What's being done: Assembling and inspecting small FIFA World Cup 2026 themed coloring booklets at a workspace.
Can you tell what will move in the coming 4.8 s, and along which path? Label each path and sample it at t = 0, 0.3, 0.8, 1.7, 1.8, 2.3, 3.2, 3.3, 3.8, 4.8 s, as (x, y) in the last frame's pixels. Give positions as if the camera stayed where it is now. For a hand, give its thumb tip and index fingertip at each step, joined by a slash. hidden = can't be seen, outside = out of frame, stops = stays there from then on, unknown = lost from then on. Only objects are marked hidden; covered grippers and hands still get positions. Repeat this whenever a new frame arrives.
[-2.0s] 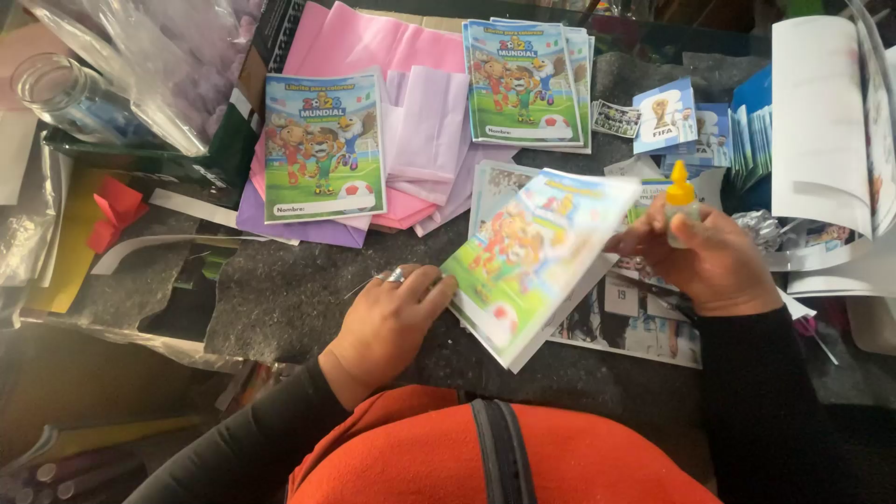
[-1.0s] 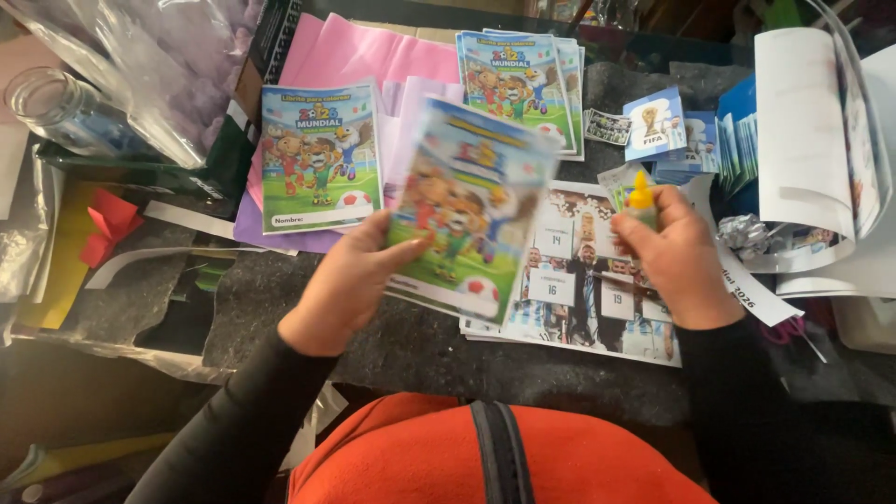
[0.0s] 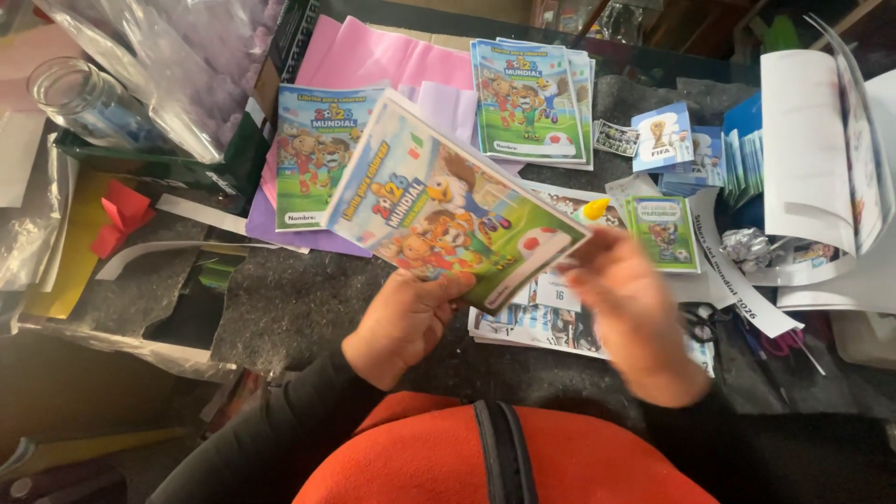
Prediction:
Mundial 2026 coloring booklet: (451, 207) (513, 228) (518, 256) (501, 265) (501, 262) (495, 278) (494, 247) (496, 254) (481, 242) (487, 258)
left hand: (463, 280)/(465, 268) (425, 245)/(430, 217) (441, 259)/(447, 243) (442, 270)/(450, 241) (436, 262)/(442, 240) (405, 223)/(435, 184) (441, 259)/(454, 247) (444, 268)/(462, 251) (454, 261)/(468, 240) (459, 287)/(472, 268)
right hand: (575, 275)/(579, 236) (566, 252)/(553, 250) (574, 268)/(572, 256) (557, 269)/(554, 234) (557, 271)/(551, 236) (558, 271)/(545, 234) (536, 286)/(530, 277) (527, 282)/(518, 269) (524, 252)/(526, 193) (546, 234)/(563, 177)

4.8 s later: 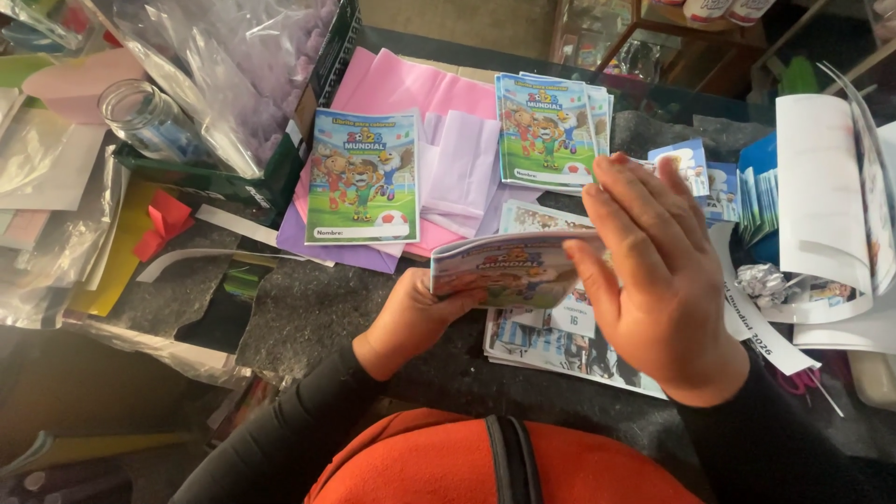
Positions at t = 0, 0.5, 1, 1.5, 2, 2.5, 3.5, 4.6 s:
Mundial 2026 coloring booklet: (507, 269) (449, 274) (450, 270) (533, 270) (520, 257) (484, 244) (490, 269) (487, 311)
left hand: (479, 296)/(492, 278) (480, 310)/(490, 294) (482, 307)/(492, 293) (489, 299)/(499, 286) (488, 299)/(495, 280) (476, 283)/(481, 257) (433, 272)/(447, 277) (445, 265)/(452, 263)
right hand: (569, 244)/(590, 191) (443, 305)/(445, 215) (450, 304)/(447, 218) (605, 274)/(689, 168) (525, 280)/(518, 247) (527, 283)/(515, 276) (544, 244)/(548, 224) (519, 365)/(494, 335)

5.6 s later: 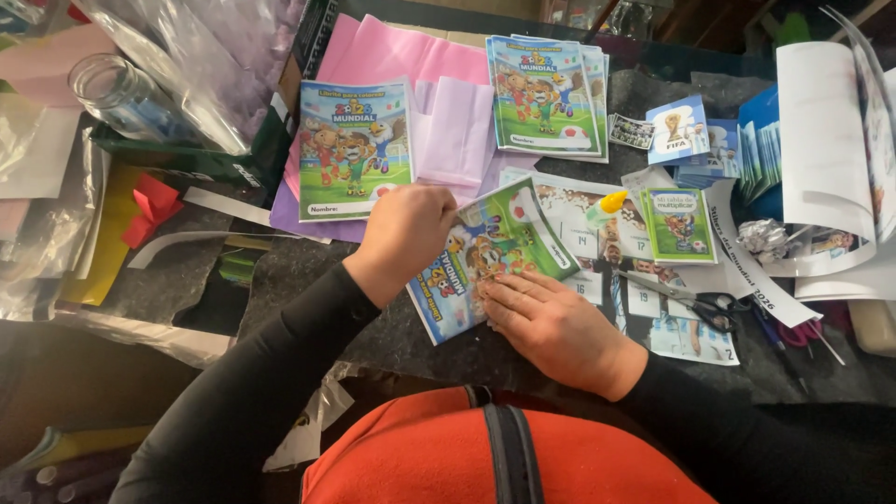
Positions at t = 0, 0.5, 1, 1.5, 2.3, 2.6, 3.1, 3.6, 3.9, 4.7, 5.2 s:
left hand: (454, 212)/(450, 216) (452, 213)/(449, 213) (447, 213)/(447, 216) (439, 231)/(446, 221) (441, 232)/(445, 223) (439, 232)/(443, 223) (439, 238)/(444, 223) (437, 237)/(445, 221) stops
right hand: (502, 326)/(487, 302) (574, 306)/(569, 286) (572, 299)/(563, 276) (586, 299)/(577, 276) (487, 354)/(471, 338) (451, 370)/(433, 354) (452, 356)/(441, 349) (485, 342)/(479, 333) (509, 329)/(502, 321) (570, 309)/(548, 297) (568, 304)/(550, 291)

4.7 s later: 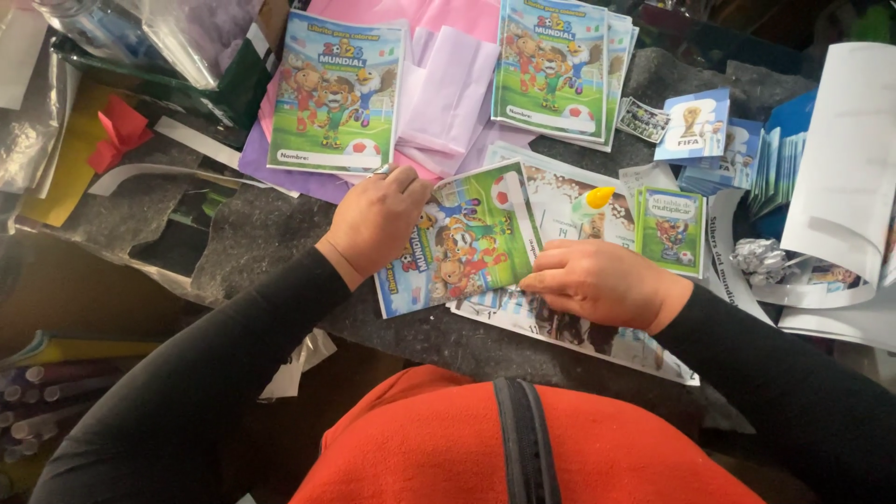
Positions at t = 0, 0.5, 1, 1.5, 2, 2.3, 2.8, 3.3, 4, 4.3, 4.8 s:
Mundial 2026 coloring booklet: (459, 238) (457, 237) (459, 237) (460, 239) (451, 237) (438, 260) outside (552, 56) stops
left hand: (413, 207)/(423, 196) (412, 206)/(422, 195) (415, 205)/(422, 195) (413, 208)/(423, 195) (415, 202)/(419, 190) (420, 202)/(420, 192) (319, 145)/(274, 76) (384, 211)/(378, 178) (339, 199)/(318, 153) (372, 183)/(359, 145) (411, 183)/(373, 142)
right hand: (546, 306)/(524, 290) (544, 301)/(526, 285) (579, 293)/(557, 277) (559, 302)/(556, 287) (469, 318)/(456, 302) (462, 220)/(447, 160) outside (595, 61)/(597, 65) (585, 155)/(593, 147) (544, 232)/(549, 216) (528, 262)/(530, 251)

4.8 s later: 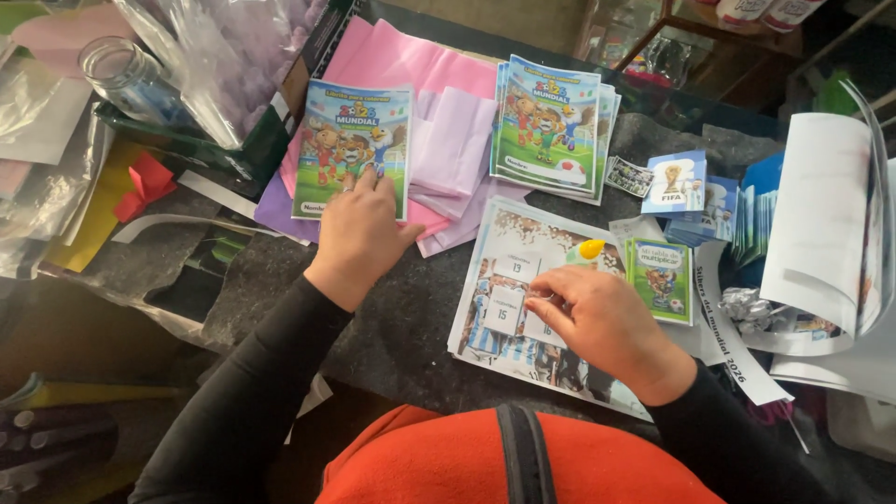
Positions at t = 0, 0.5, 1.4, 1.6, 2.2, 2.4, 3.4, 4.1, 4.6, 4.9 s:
Mundial 2026 coloring booklet: (354, 148) (353, 148) (474, 285) (488, 279) (469, 255) (465, 271) (471, 267) (480, 295) (506, 268) (501, 265)
left hand: (420, 229)/(386, 192) (396, 197)/(382, 208) (515, 348)/(507, 312) (426, 255)/(403, 195) (388, 264)/(392, 254) (395, 281)/(401, 272) (401, 269)/(407, 250) (464, 239)/(469, 216) (526, 311)/(509, 294) (534, 329)/(513, 288)
right hand: (529, 305)/(531, 294) (529, 310)/(531, 298) (525, 299)/(509, 262) (548, 290)/(528, 248) (572, 270)/(578, 214) (537, 285)/(531, 243) (547, 293)/(538, 275) (538, 312)/(526, 302) (551, 293)/(543, 290) (541, 298)/(531, 293)

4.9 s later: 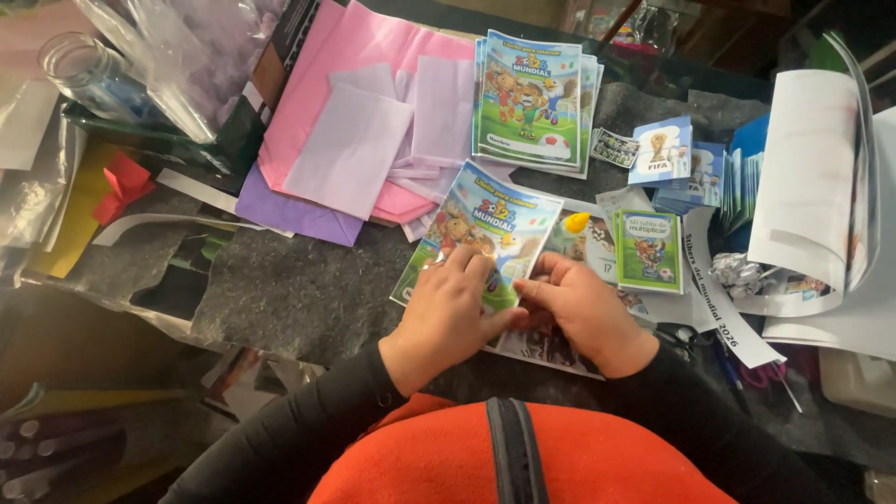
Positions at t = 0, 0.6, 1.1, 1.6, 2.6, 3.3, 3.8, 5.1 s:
Mundial 2026 coloring booklet: (479, 249) (477, 247) (481, 258) (485, 260) (488, 269) (532, 230) (508, 255) (496, 267)
folded lilac tissue paper: (417, 227) (417, 227) (417, 227) (417, 227) (455, 174) (430, 130) (336, 79) (324, 77)
left hand: (515, 311)/(491, 271) (519, 312)/(482, 273) (438, 215)/(473, 169) (423, 202)/(460, 174) (434, 213)/(430, 198) (397, 146)/(386, 136) (381, 158)/(366, 108) (448, 175)/(422, 119)
right hand: (522, 279)/(513, 275) (530, 270)/(513, 275) (535, 271)/(515, 273) (537, 276)/(517, 279) (541, 286)/(521, 292) (581, 273)/(560, 274) (556, 278)/(538, 282) (547, 282)/(530, 289)

